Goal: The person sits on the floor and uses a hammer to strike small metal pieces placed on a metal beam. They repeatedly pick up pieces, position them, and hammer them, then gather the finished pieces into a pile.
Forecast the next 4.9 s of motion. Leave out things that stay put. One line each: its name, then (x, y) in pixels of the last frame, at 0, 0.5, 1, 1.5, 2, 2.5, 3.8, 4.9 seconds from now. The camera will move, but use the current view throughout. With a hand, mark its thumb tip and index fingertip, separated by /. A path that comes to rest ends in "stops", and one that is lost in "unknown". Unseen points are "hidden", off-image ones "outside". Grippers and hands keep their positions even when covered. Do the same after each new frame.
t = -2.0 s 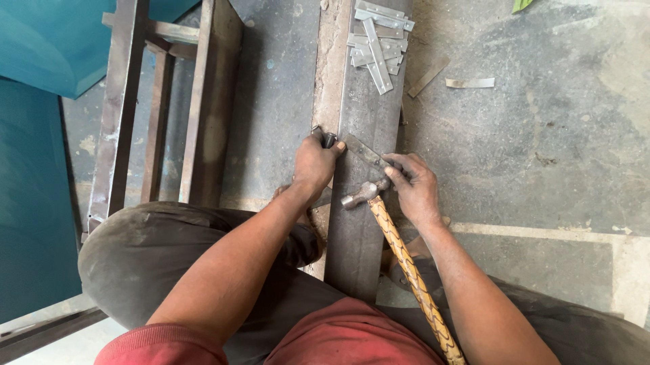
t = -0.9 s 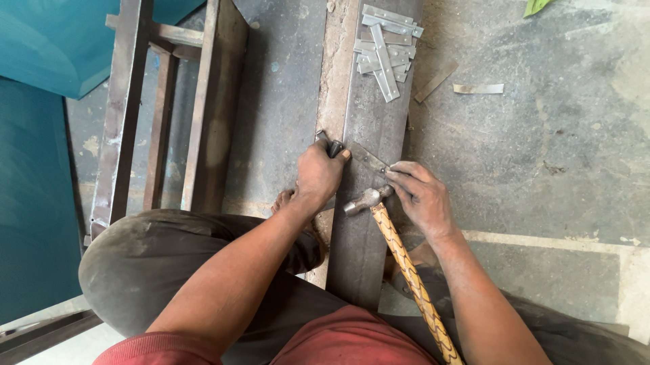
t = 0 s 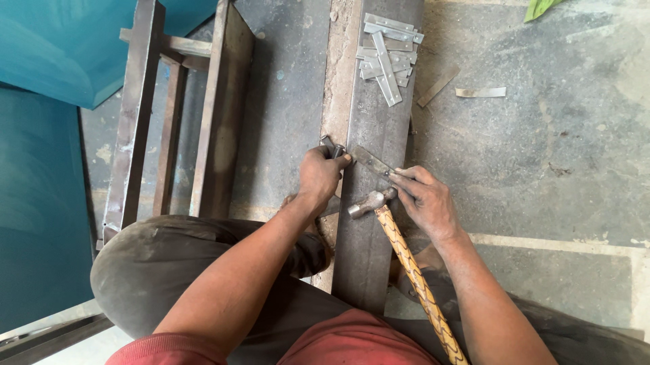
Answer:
dark steel punch: (338, 152) (339, 155) (339, 159) (336, 163) (335, 164) (335, 164) (324, 150) (343, 148)
left hand: (348, 158)/(342, 163) (347, 161)/(347, 157) (348, 167)/(347, 160) (347, 169)/(339, 156) (345, 170)/(338, 159) (346, 171)/(340, 163) (332, 157)/(325, 146) (356, 162)/(352, 149)

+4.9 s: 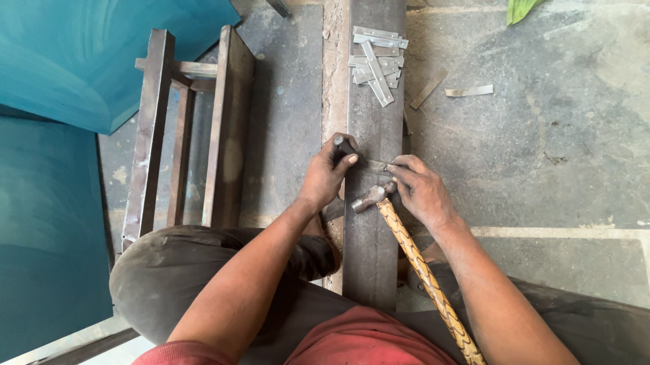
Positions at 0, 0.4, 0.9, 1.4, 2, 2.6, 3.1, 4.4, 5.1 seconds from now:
ball-peen hammer with yellow patterned handle: (420, 267) (420, 267) (420, 267) (420, 267) (460, 246) (434, 269) (429, 286) stops
dark steel punch: (343, 146) (345, 149) (347, 148) (362, 156) (369, 157) (331, 127) (326, 146) (343, 139) (348, 142)
dull gray metal template strip: (375, 166) (374, 166) (374, 165) (378, 169) (378, 169) (378, 169) (368, 164) (370, 127) (370, 127)
left hand: (357, 158)/(352, 147) (359, 158)/(353, 146) (359, 158)/(353, 143) (366, 162)/(366, 149) (364, 166)/(371, 149) (344, 128)/(328, 127) (345, 165)/(331, 162) (358, 146)/(354, 144) (361, 151)/(356, 148)
right hand: (397, 181)/(389, 168) (397, 181)/(389, 169) (396, 181)/(389, 168) (400, 186)/(407, 162) (438, 267)/(469, 220) (415, 275)/(422, 232) (388, 245)/(408, 211) (399, 243)/(420, 204) (418, 256)/(429, 224)

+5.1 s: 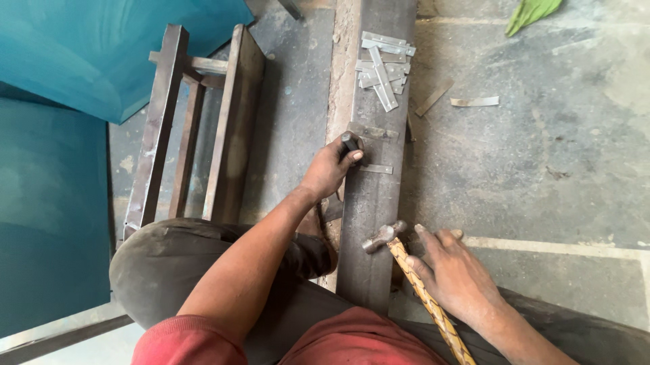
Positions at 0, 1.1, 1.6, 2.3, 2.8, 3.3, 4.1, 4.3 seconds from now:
ball-peen hammer with yellow patterned handle: (422, 294) (629, 242) outside (429, 195) (443, 274) (462, 267) (417, 211) (409, 213)
dark steel punch: (350, 144) (382, 154) (372, 149) (367, 161) (345, 129) hidden hidden hidden
left hand: (363, 154)/(359, 151) (364, 159)/(389, 139) (372, 157)/(373, 149) (365, 164)/(380, 145) (359, 139)/(345, 139) (353, 169)/(354, 162) (360, 191)/(343, 196) (359, 189)/(344, 193)
right hand: (413, 261)/(427, 230) (648, 289)/outside (554, 222)/(598, 183) (428, 227)/(439, 200) (422, 288)/(424, 254) (445, 246)/(445, 244) (411, 240)/(425, 219) (410, 240)/(422, 215)

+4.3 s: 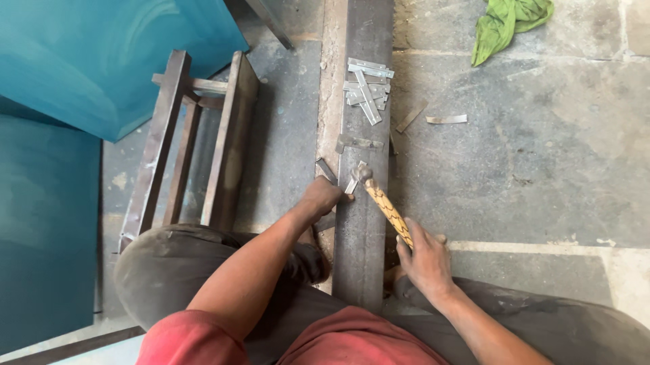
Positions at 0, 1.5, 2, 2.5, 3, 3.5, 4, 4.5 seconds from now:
ball-peen hammer with yellow patterned handle: (396, 220) (418, 243) (397, 195) stops
small silver metal strip: (355, 178) (340, 106) outside outside outside outside outside outside
bunch of silver metal strips: (368, 87) (368, 87) (368, 87) (368, 87) (368, 87) (374, 97) (376, 69) (385, 62)
left hand: (350, 196)/(336, 202) (350, 116)/(347, 113) (367, 4)/outside outside outside outside outside outside
right hand: (399, 239)/(409, 216) (412, 232)/(409, 241) (390, 267)/(396, 252) (399, 138)/(410, 98) (360, 106)/(378, 42) (360, 101)/(384, 54) (369, 83)/(395, 73) (378, 75)/(401, 63)

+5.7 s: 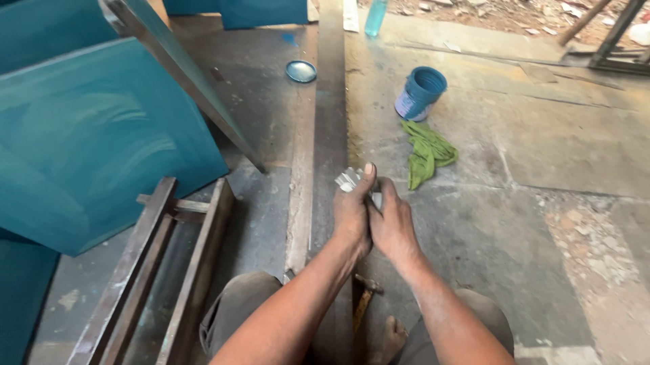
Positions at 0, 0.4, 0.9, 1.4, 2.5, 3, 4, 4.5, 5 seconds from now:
bunch of silver metal strips: (356, 186) (349, 185) (337, 165) (346, 167) (363, 174) (387, 175) (381, 182) (303, 182) (217, 236)
left hand: (367, 167)/(372, 178) (357, 171)/(370, 178) (339, 151)/(341, 158) (351, 154)/(340, 151) (364, 154)/(353, 150) (411, 186)/(392, 153) (391, 187)/(375, 180) (270, 160)/(284, 171) (209, 214)/(213, 223)
right hand: (367, 196)/(377, 177) (369, 174)/(371, 176) (349, 179)/(361, 159) (392, 168)/(349, 165) (394, 176)/(360, 169) (401, 181)/(378, 168) (388, 188)/(355, 183) (384, 183)/(376, 183) unknown

